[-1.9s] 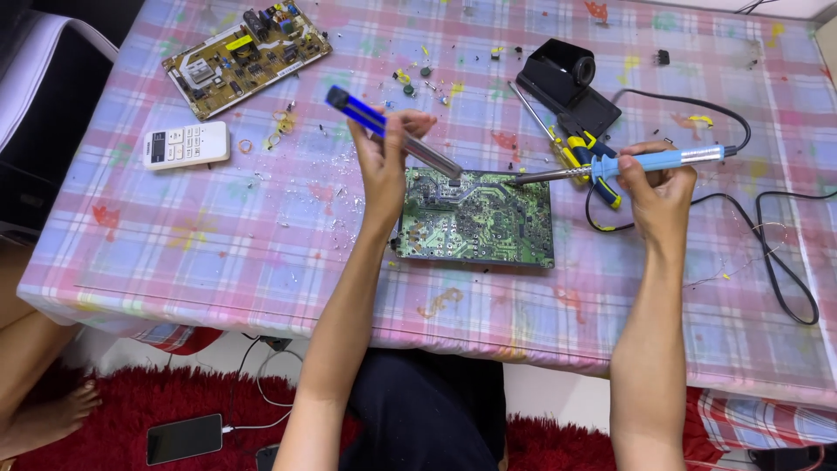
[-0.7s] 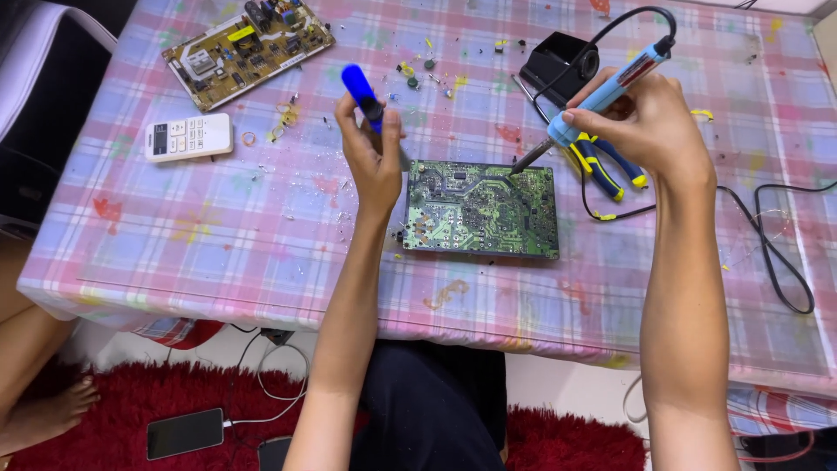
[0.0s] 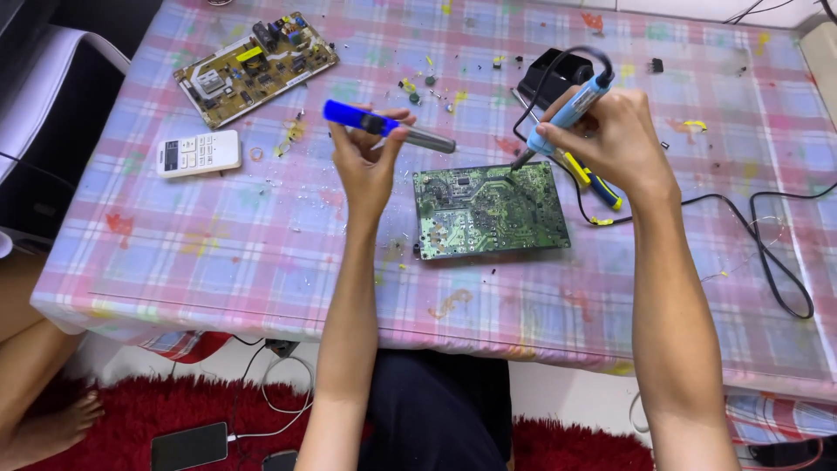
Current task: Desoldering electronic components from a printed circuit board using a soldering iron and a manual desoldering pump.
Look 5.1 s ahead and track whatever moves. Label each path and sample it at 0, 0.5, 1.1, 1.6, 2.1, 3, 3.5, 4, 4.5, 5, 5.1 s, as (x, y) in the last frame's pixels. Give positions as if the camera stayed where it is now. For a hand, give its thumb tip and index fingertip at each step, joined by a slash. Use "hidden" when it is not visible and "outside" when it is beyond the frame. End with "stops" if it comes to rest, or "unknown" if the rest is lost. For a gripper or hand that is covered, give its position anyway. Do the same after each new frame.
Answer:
light blue soldering iron: (562, 120) (618, 136) (666, 180) (659, 174) (655, 173) (660, 174) (623, 170) (617, 171) (578, 133) (560, 114) (560, 114)
blue and silver desoldering pump: (392, 128) (396, 136) (393, 136) (395, 136) (381, 149) (374, 126) (451, 154) stops
green circuit board: (490, 211) (490, 210) (486, 235) (482, 229) (479, 227) (482, 211) stops
left hand: (403, 126)/(371, 107) (414, 137)/(394, 111) (411, 133)/(384, 108) (415, 133)/(391, 112) (400, 140)/(378, 116) (391, 123)/(366, 111) (467, 163)/(441, 144) (465, 165)/(445, 140) stops
right hand: (544, 130)/(546, 133) (616, 124)/(618, 131) (676, 162)/(674, 170) (662, 153)/(661, 163) (665, 156)/(659, 162) (673, 156)/(672, 166) (634, 152)/(628, 162) (627, 153)/(623, 164) (562, 135)/(564, 137) (544, 112)/(579, 132) (548, 114)/(548, 115)

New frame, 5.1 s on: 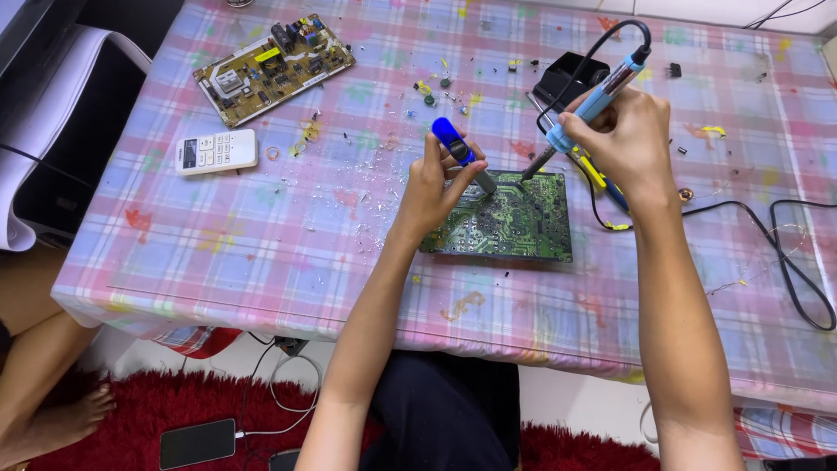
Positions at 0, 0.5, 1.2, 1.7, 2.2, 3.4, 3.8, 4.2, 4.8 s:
light blue soldering iron: (579, 119) (624, 138) (623, 157) (622, 158) (622, 160) (597, 116) (581, 111) (602, 109) (635, 151)
blue and silver desoldering pump: (467, 157) (467, 157) (469, 158) (470, 159) (471, 159) (468, 157) (467, 156) (460, 149) (487, 161)
left hand: (483, 167)/(462, 140) (483, 167)/(458, 145) (485, 167)/(464, 142) (486, 166)/(465, 144) (485, 167)/(465, 144) (485, 163)/(465, 140) (483, 164)/(463, 142) (476, 154)/(453, 132) (497, 168)/(478, 148)
right hand: (568, 120)/(567, 120) (640, 116)/(635, 114) (625, 141)/(629, 149) (627, 142)/(628, 149) (627, 143)/(627, 150) (578, 118)/(584, 113) (559, 117)/(565, 114) (589, 101)/(596, 97) (634, 138)/(639, 140)

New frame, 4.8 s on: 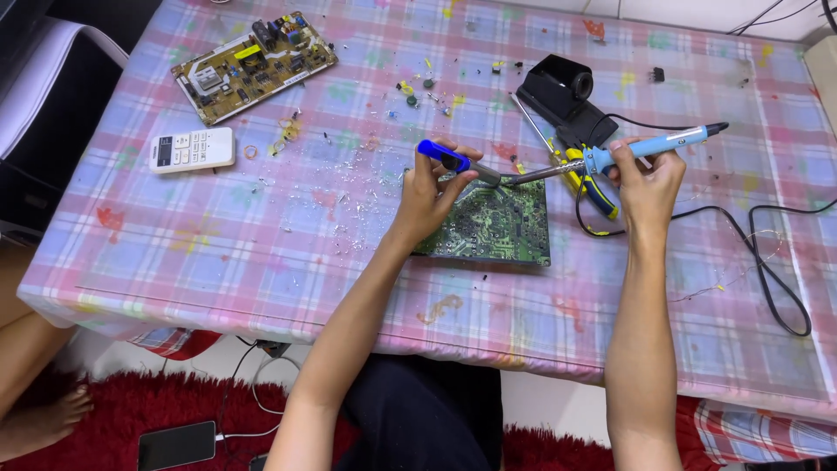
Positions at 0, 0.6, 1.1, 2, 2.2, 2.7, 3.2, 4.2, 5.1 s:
light blue soldering iron: (612, 156) (617, 164) (642, 160) (616, 166) (613, 167) (611, 160) (614, 163) (586, 119) (562, 122)
blue and silver desoldering pump: (462, 164) (468, 168) (498, 148) (443, 143) (439, 138) (390, 129) (382, 137) (398, 138) (433, 145)
left hand: (471, 170)/(452, 150) (478, 177)/(465, 157) (515, 162)/(500, 138) (469, 151)/(452, 130) (462, 145)/(446, 126) (401, 115)/(388, 107) (375, 143)/(401, 149) (412, 134)/(382, 128) (452, 139)/(447, 129)
right hand: (611, 142)/(617, 144) (621, 147)/(625, 150) (656, 144)/(655, 151) (621, 148)/(622, 154) (617, 150)/(617, 158) (620, 139)/(619, 148) (623, 142)/(621, 154) (578, 111)/(583, 110) (546, 128)/(552, 126)

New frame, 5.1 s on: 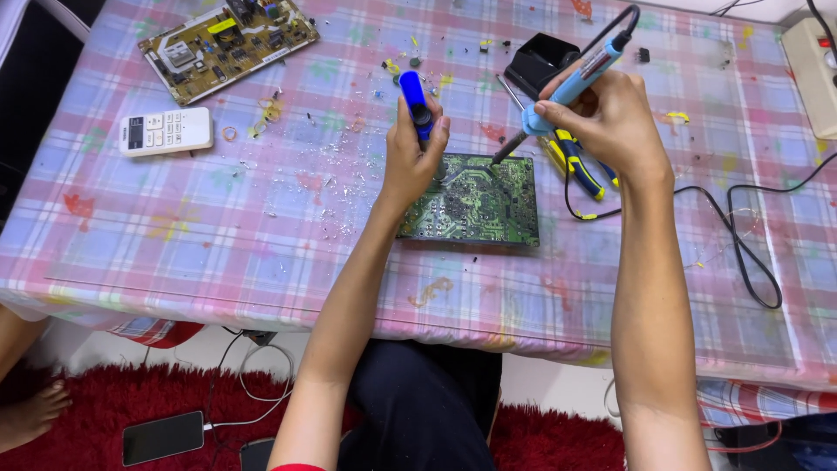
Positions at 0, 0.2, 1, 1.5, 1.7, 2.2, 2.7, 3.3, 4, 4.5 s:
light blue soldering iron: (555, 102) (556, 98) (555, 88) (600, 144) (600, 145) (629, 140) (630, 141) (607, 144) (602, 144) (598, 143)
blue and silver desoldering pump: (424, 126) (432, 124) (437, 123) (457, 133) (459, 135) (462, 136) (464, 137) (461, 137) (412, 110) (401, 108)
left hand: (443, 119)/(438, 109) (456, 122)/(454, 102) (454, 133)/(438, 103) (472, 140)/(458, 119) (474, 143)/(460, 120) (479, 150)/(465, 121) (480, 151)/(466, 119) (479, 143)/(467, 127) (436, 110)/(418, 100) (412, 99)/(405, 94)
right hand: (539, 107)/(545, 106) (540, 98)/(546, 99) (540, 90)/(542, 90) (603, 129)/(608, 135) (604, 128)/(608, 132) (647, 124)/(655, 122) (645, 124)/(647, 130) (616, 124)/(618, 129) (611, 126)/(610, 133) (605, 123)/(605, 132)

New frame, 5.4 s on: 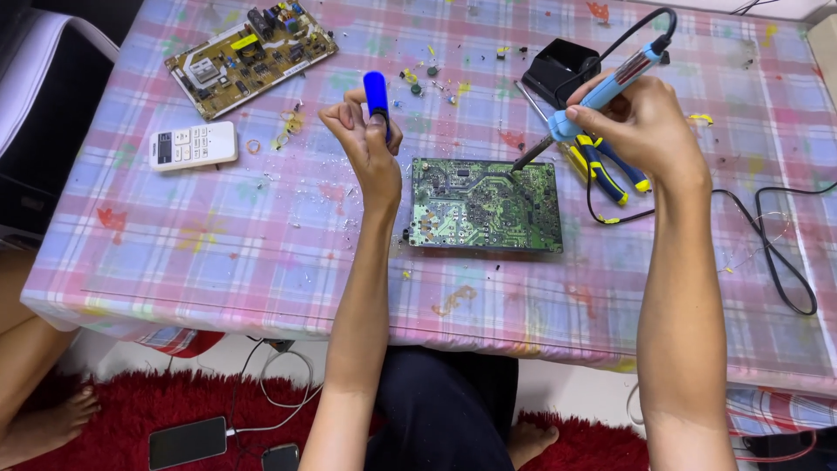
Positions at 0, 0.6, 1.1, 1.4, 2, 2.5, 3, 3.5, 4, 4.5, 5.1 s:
light blue soldering iron: (586, 106) (577, 99) (619, 145) (617, 151) (638, 153) (642, 151) (631, 153) (621, 154) (605, 135) (576, 101) (568, 93)
blue and silver desoldering pump: (381, 123) (439, 122) (474, 137) (480, 140) (486, 142) (495, 148) (499, 143) (440, 124) (430, 122) (429, 120) (442, 129)
left hand: (374, 115)/(355, 127) (459, 124)/(449, 103) (491, 145)/(477, 123) (494, 146)/(480, 128) (496, 150)/(485, 129) (508, 157)/(502, 136) (513, 149)/(508, 132) (465, 125)/(448, 109) (455, 122)/(438, 107) (452, 125)/(439, 109) (460, 137)/(451, 99)
right hand: (573, 113)/(572, 112) (565, 101)/(565, 104) (622, 131)/(626, 135) (622, 136)/(624, 140) (644, 136)/(648, 139) (649, 135)/(652, 139) (640, 136)/(643, 140) (631, 136)/(633, 142) (592, 125)/(600, 125) (556, 104)/(561, 108) (550, 94)/(555, 99)

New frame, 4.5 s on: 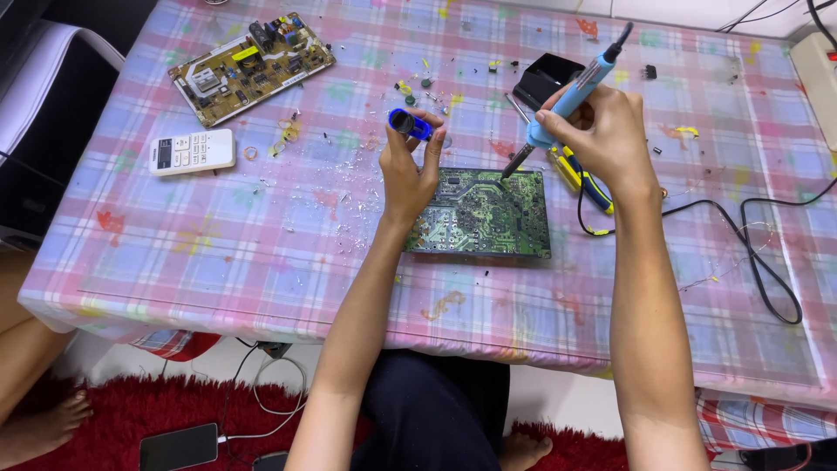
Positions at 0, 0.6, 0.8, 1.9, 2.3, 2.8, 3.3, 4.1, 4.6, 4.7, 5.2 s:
light blue soldering iron: (560, 111) (553, 104) (552, 104) (559, 104) (609, 154) (604, 163) (606, 163) (611, 161) (585, 142) (575, 129) (559, 113)
left hand: (441, 133)/(428, 117) (449, 144)/(440, 108) (446, 142)/(436, 109) (443, 140)/(429, 111) (443, 138)/(431, 107) (443, 138)/(430, 104) (443, 138)/(430, 101) (443, 138)/(432, 102) (445, 139)/(433, 101) (443, 138)/(432, 99) (441, 132)/(422, 96)
right hand: (541, 114)/(546, 118) (536, 105)/(541, 109) (535, 106)/(540, 111) (543, 105)/(546, 108) (616, 138)/(615, 146) (615, 146)/(617, 156) (618, 145)/(617, 155) (622, 148)/(618, 151) (581, 129)/(580, 137) (560, 122)/(564, 120) (543, 114)/(548, 109)

